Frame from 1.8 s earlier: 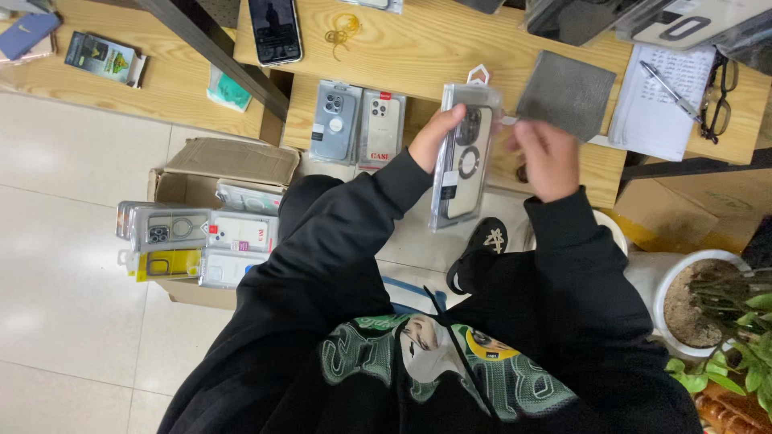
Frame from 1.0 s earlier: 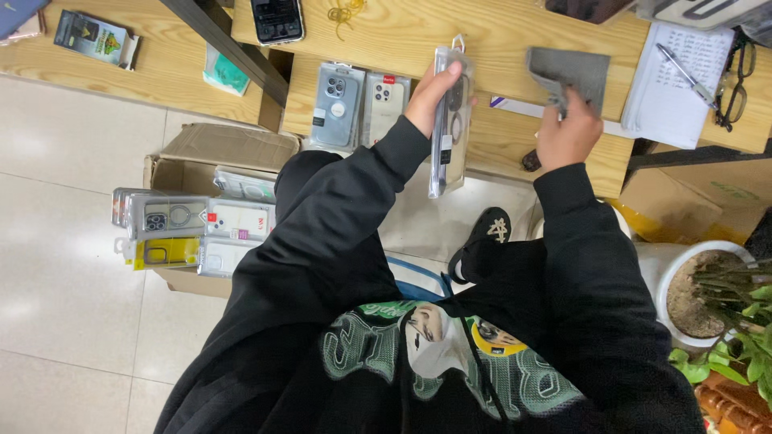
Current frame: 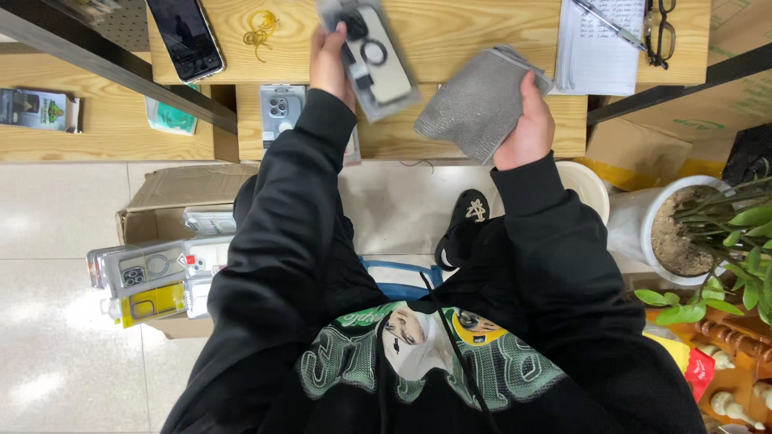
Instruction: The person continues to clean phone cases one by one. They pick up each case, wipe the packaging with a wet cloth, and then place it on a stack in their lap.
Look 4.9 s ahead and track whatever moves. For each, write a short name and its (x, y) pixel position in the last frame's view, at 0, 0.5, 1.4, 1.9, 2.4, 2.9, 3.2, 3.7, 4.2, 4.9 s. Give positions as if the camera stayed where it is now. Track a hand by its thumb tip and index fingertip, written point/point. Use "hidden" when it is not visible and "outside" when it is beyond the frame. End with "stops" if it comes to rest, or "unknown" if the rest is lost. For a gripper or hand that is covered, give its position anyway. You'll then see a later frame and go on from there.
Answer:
gray cleaning cloth: (480, 102) (447, 91) (428, 115) (443, 111) (433, 92) (433, 88) (436, 82) (435, 86) (436, 119) (433, 115)
left hand: (344, 17)/(341, 8) (465, 156)/(445, 88) (403, 102)/(400, 136) (439, 131)/(439, 132) (369, 70)/(354, 73) (335, 59)/(337, 51) (341, 63)/(341, 64) (338, 53)/(338, 60) (432, 122)/(425, 117) (433, 133)/(427, 120)
right hand: (532, 80)/(512, 72) (483, 110)/(446, 80) (458, 114)/(452, 108) (445, 119)/(452, 116) (520, 80)/(526, 78) (540, 78)/(549, 63) (541, 83)/(542, 77) (543, 76)/(548, 72) (456, 118)/(462, 110) (439, 138)/(435, 124)

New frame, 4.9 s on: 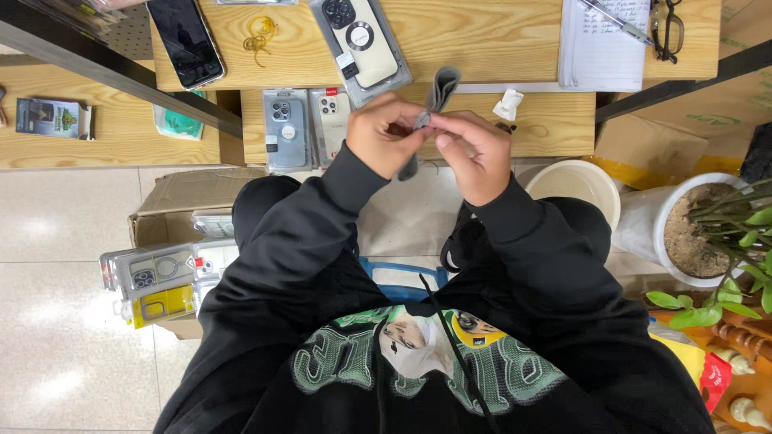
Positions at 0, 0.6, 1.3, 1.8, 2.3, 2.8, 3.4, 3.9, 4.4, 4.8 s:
white phone case in clear packaging: (359, 39) (359, 39) (359, 39) (359, 39) (359, 39) (360, 46) (398, 115) (442, 180) (410, 140) (350, 109)
gray cleaning cloth: (432, 115) (413, 123) (421, 142) (404, 84) (430, 142) (483, 105) (431, 144) (478, 98) (418, 153) (417, 199)
left hand: (434, 133)/(427, 120) (379, 115)/(379, 109) (426, 131)/(411, 137) (413, 108)/(410, 105) (394, 86)/(405, 110) (370, 77)/(345, 87) (401, 138)/(384, 84) (433, 173)/(450, 127) (369, 134)/(417, 114) (313, 102)/(368, 78)
right hand: (439, 138)/(434, 124) (446, 131)/(459, 134) (434, 144)/(439, 134) (451, 110)/(434, 79) (449, 109)/(428, 104) (540, 76)/(506, 69) (434, 159)/(419, 126) (465, 169)/(468, 93) (402, 222)/(386, 168) (452, 218)/(418, 188)

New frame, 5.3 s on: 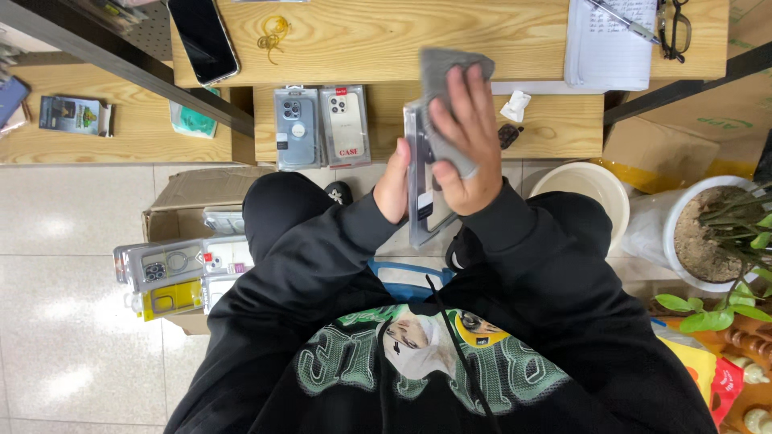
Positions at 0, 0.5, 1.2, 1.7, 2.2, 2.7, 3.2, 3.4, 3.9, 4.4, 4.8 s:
white phone case in clear packaging: (425, 171) (414, 147) (342, 100) (379, 114) (360, 112) (364, 113) (410, 114) (438, 157) (424, 155) (382, 105) (434, 151)
gray cleaning cloth: (451, 104) (416, 146) (444, 172) (409, 161) (442, 149) (417, 154) (486, 127) (508, 112) (464, 146) (419, 214) (507, 138)
left hand: (402, 145)/(444, 129) (374, 118)/(421, 110) (272, 84)/(340, 68) (321, 99)/(374, 103) (293, 99)/(345, 95) (300, 107)/(352, 85) (355, 85)/(393, 73) (403, 104)/(428, 92) (398, 103)/(424, 96) (349, 81)/(373, 77) (392, 104)/(412, 89)
right hand: (437, 180)/(432, 113) (398, 211)/(379, 166) (474, 176)/(444, 153) (393, 229)/(382, 180) (462, 159)/(459, 164) (413, 202)/(406, 160) (527, 122)/(500, 105) (533, 142)/(524, 115) (461, 212)/(445, 156) (456, 274)/(413, 220) (544, 161)/(509, 106)

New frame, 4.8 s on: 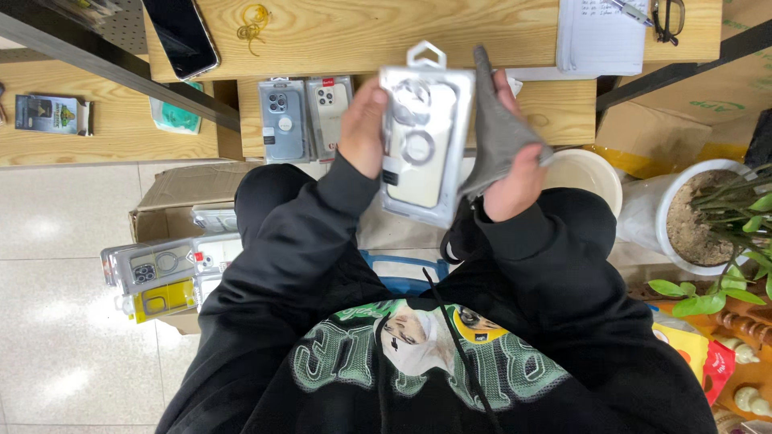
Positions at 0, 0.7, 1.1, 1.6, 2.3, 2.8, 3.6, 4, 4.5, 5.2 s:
white phone case in clear packaging: (423, 145) (348, 86) (372, 83) (431, 129) (354, 82) (389, 108) (348, 87) (421, 169) (414, 173) (339, 96)
gray cleaning cloth: (498, 129) (436, 163) (464, 135) (456, 101) (386, 178) (466, 129) (424, 169) (439, 129) (438, 127) (425, 166)
left hand: (378, 96)/(399, 80) (279, 71)/(296, 44) (367, 108)/(366, 50) (432, 138)/(433, 95) (350, 73)/(334, 53) (403, 99)/(358, 62) (346, 74)/(305, 41) (413, 154)/(425, 98) (397, 139)/(433, 117) (312, 96)/(324, 34)
right hand: (536, 153)/(499, 96) (462, 170)/(431, 143) (518, 122)/(504, 120) (452, 170)/(441, 112) (399, 237)/(376, 202) (500, 142)/(486, 126) (450, 157)/(427, 153) (440, 208)/(420, 142) (414, 207)/(398, 150) (468, 172)/(457, 154)

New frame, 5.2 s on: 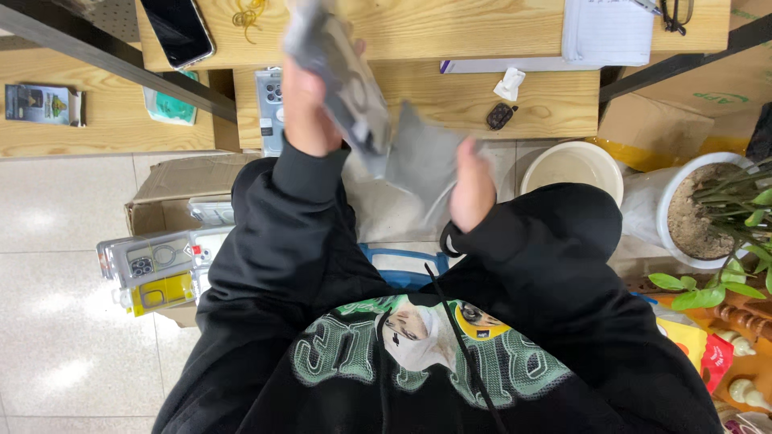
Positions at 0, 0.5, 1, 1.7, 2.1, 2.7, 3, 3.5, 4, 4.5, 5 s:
white phone case in clear packaging: (340, 87) (440, 132) (430, 130) (382, 90) (375, 96) (380, 97) (383, 88) (437, 152) (418, 122) (422, 133) (386, 93)
gray cleaning cloth: (427, 159) (486, 125) (481, 130) (460, 138) (445, 122) (448, 128) (461, 146) (493, 128) (485, 128) (486, 116) (468, 136)
left hand: (313, 87)/(325, 23) (454, 178)/(445, 94) (452, 168)/(436, 93) (421, 116)/(381, 58) (419, 125)/(392, 71) (425, 131)/(397, 72) (422, 120)/(382, 55) (447, 195)/(447, 113) (442, 166)/(424, 83) (452, 168)/(442, 100) (427, 132)/(389, 62)
right hand: (471, 166)/(460, 148) (514, 144)/(483, 87) (507, 148)/(477, 95) (473, 161)/(449, 115) (444, 170)/(438, 126) (446, 168)/(441, 129) (489, 154)/(481, 124) (526, 143)/(487, 95) (527, 134)/(483, 100) (511, 139)/(483, 89) (508, 136)/(475, 119)

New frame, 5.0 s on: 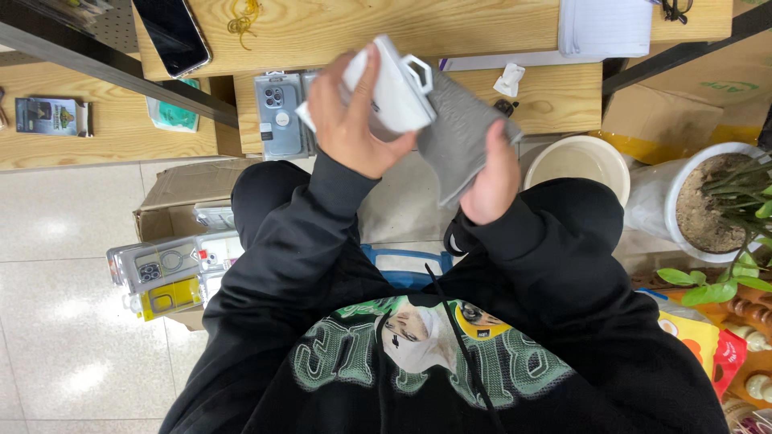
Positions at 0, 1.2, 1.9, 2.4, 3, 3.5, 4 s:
white phone case in clear packaging: (376, 92) (424, 138) (378, 123) (354, 96) (374, 120) (364, 97) (421, 122)
gray cleaning cloth: (462, 133) (481, 131) (439, 95) (465, 131) (435, 98) (445, 144) (486, 113)
left hand: (420, 130)/(376, 61) (440, 189)/(433, 99) (436, 158)/(409, 77) (414, 120)/(358, 48) (438, 150)/(400, 76) (417, 120)/(353, 53) (386, 101)/(376, 67)
right hand: (501, 132)/(470, 115) (510, 140)/(476, 100) (434, 140)/(431, 102) (510, 107)/(501, 116) (437, 147)/(426, 107) (455, 150)/(432, 124) (503, 132)/(493, 98)

